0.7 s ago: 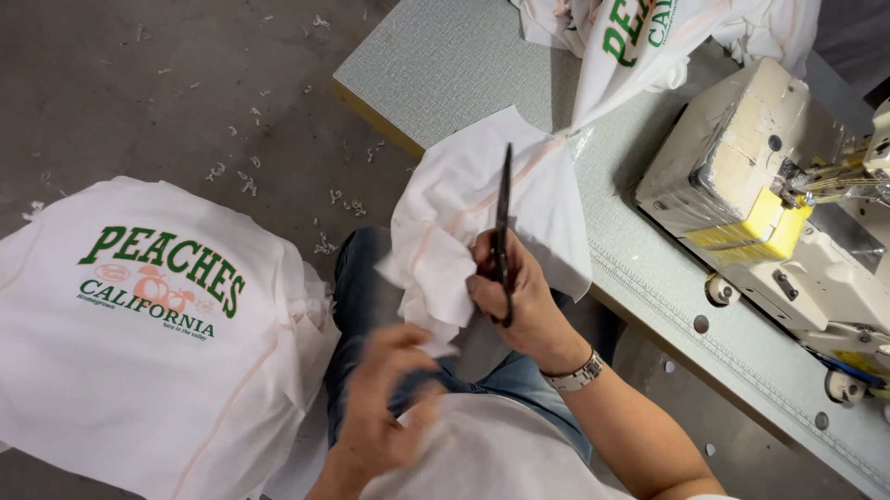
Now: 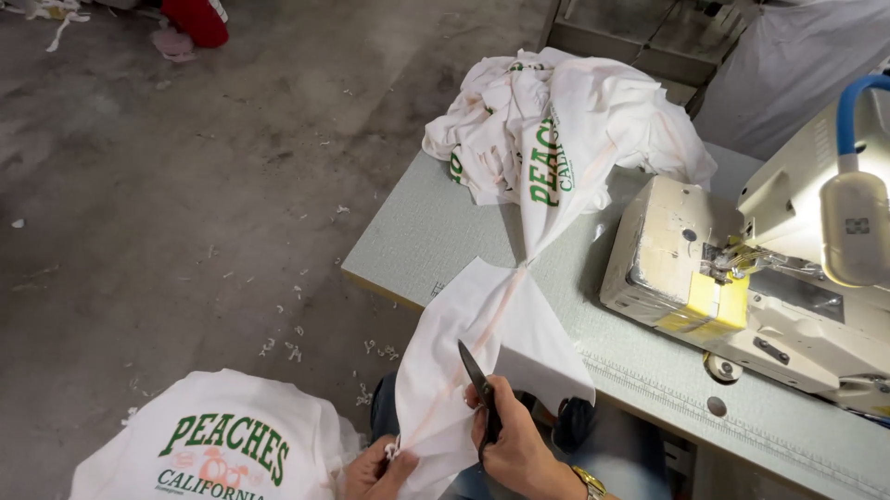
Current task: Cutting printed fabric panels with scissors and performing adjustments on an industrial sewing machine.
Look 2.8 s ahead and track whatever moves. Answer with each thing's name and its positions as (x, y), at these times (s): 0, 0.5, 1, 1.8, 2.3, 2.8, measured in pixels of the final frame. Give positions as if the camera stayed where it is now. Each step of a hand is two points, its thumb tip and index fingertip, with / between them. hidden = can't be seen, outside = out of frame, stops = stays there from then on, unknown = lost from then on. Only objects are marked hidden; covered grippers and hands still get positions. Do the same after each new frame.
black scissors: (483, 393) (468, 390) (458, 481) outside (440, 298) (337, 361)
white printed fabric panel with pink seam: (473, 347) (472, 348) (466, 353) (485, 364) (377, 430) outside
white printed fabric panel with pink seam: (573, 153) (573, 153) (573, 153) (573, 153) (557, 209) (451, 264)
left hand: (416, 445)/(398, 464) (391, 452)/(401, 484) (403, 471)/(397, 445) (440, 451)/(442, 473) outside/(267, 479) unknown
right hand: (478, 412)/(472, 404) (461, 438)/(454, 381) outside/(437, 494) outside (481, 330)/(443, 302) (319, 393)/(310, 378)

